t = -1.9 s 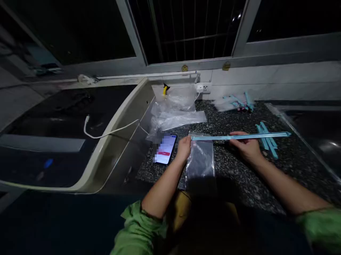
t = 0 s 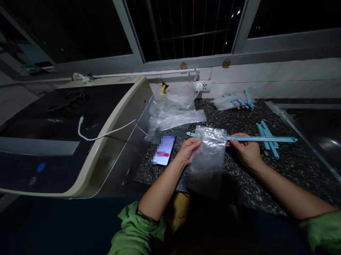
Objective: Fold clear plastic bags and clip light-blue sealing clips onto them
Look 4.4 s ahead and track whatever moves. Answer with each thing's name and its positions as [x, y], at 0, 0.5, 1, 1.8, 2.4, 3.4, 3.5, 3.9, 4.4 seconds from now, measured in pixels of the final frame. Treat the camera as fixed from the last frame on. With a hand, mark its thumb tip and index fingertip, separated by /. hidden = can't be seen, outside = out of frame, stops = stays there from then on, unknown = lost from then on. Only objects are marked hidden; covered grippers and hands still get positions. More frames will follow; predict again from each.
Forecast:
light-blue sealing clip: [234, 138] [230, 140] [228, 140] [226, 140] [227, 140] [224, 142] [223, 142] [220, 142] [218, 143]

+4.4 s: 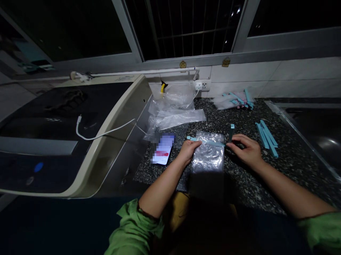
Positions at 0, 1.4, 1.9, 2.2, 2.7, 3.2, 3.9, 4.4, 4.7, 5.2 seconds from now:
light-blue sealing clip: [217, 142] [213, 140] [211, 140] [210, 141] [209, 141] [208, 141] [208, 142] [207, 143] [199, 140] [199, 138]
narrow folded clear plastic bag: [208, 165] [207, 167] [207, 166] [207, 166] [207, 167] [207, 167] [207, 168] [207, 168] [196, 166] [196, 163]
left hand: [204, 142]/[201, 147] [205, 143]/[202, 148] [205, 143]/[203, 147] [205, 143]/[204, 147] [206, 145]/[204, 147] [207, 144]/[205, 147] [207, 144]/[204, 148] [206, 145]/[202, 149] [195, 137]/[192, 145] [194, 135]/[191, 143]
right hand: [227, 142]/[229, 141] [223, 146]/[221, 143] [222, 147]/[219, 144] [222, 147]/[218, 145] [221, 148]/[217, 145] [220, 148]/[216, 145] [218, 148]/[214, 146] [217, 148]/[212, 145] [207, 145]/[204, 143] [206, 143]/[203, 141]

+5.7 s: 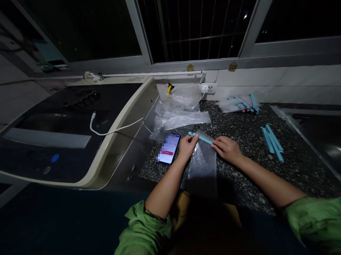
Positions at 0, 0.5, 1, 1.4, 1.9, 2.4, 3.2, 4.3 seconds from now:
light-blue sealing clip: [204, 139] [204, 140] [209, 144] [213, 148] [213, 149] [212, 147] [213, 146] [227, 135]
narrow folded clear plastic bag: [202, 164] [205, 165] [206, 169] [207, 173] [206, 174] [207, 172] [208, 170] [217, 154]
left hand: [197, 135]/[194, 143] [197, 135]/[196, 142] [204, 139]/[201, 144] [208, 141]/[206, 146] [208, 142]/[205, 147] [208, 142]/[204, 145] [211, 143]/[206, 147] [215, 152]/[206, 157]
right hand: [212, 144]/[210, 142] [212, 145]/[211, 143] [214, 142]/[216, 131] [213, 149]/[211, 141] [213, 152]/[215, 151] [213, 151]/[215, 150] [215, 149]/[216, 149] [228, 137]/[229, 136]

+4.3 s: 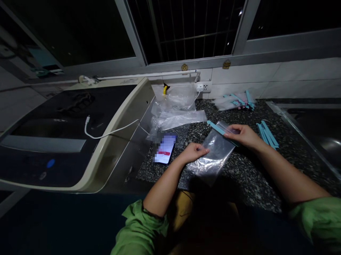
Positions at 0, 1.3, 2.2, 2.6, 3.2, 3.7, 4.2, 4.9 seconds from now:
light-blue sealing clip: [222, 132] [232, 126] [214, 141] [213, 145] [203, 132] [201, 132] [199, 130] [198, 130]
narrow folded clear plastic bag: [213, 152] [221, 145] [208, 165] [209, 169] [211, 152] [211, 150] [211, 147] [211, 147]
left hand: [211, 150]/[202, 156] [212, 152]/[201, 157] [211, 149]/[206, 154] [213, 150]/[206, 154] [196, 134]/[194, 139] [196, 134]/[194, 135] [194, 133]/[192, 133] [194, 132]/[191, 133]
right hand: [223, 135]/[224, 134] [231, 129]/[234, 128] [215, 144]/[216, 142] [214, 148]/[215, 146] [222, 129]/[219, 130] [214, 140]/[219, 145] [215, 142]/[219, 146] [215, 143]/[220, 146]

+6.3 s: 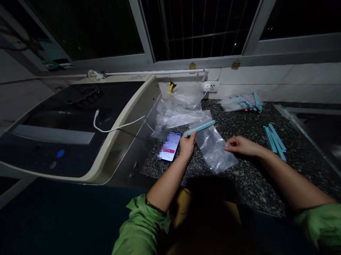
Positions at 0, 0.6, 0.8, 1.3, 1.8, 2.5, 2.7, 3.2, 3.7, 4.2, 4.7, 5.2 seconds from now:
light-blue sealing clip: [200, 128] [200, 128] [204, 131] [209, 137] [208, 136] [225, 116] [236, 108] [250, 99] [249, 95] [244, 97] stops
narrow folded clear plastic bag: [213, 145] [211, 146] [213, 151] [212, 159] [210, 160] [220, 137] [228, 127] [234, 105] [232, 102] stops
left hand: [197, 130]/[194, 132] [194, 129]/[194, 133] [198, 131]/[197, 133] [205, 136]/[203, 137] [210, 142]/[206, 146] [215, 135]/[212, 138] [219, 129]/[219, 129] [224, 110]/[223, 108] [228, 108]/[215, 101] [226, 110]/[217, 105] [213, 117]/[212, 110] [198, 130]/[192, 122]
right hand: [223, 149]/[229, 152] [223, 152]/[228, 153] [224, 137]/[224, 135] [222, 140]/[221, 138] [223, 140]/[222, 138] [238, 122]/[239, 121] [247, 115]/[248, 114] [255, 103]/[256, 105] [250, 101]/[254, 101] [247, 100]/[252, 100] [226, 107]/[225, 108] [193, 118]/[192, 116]

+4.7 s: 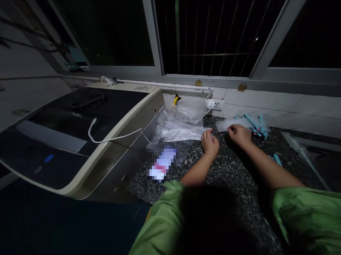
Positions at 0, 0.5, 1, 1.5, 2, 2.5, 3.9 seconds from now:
large clear plastic bag: [177, 127] [177, 127] [176, 129] [175, 127] [176, 125] [183, 112] [232, 169]
left hand: [214, 137]/[213, 130] [196, 148]/[192, 139] [197, 148]/[192, 140] [198, 148]/[193, 141] [198, 146]/[191, 137] [198, 146]/[192, 138] [194, 136]/[202, 145]
right hand: [228, 128]/[228, 129] [193, 134]/[192, 132] [194, 130]/[194, 129] [186, 125]/[185, 126] [183, 123]/[185, 125] [201, 98]/[201, 100] [261, 159]/[262, 161]

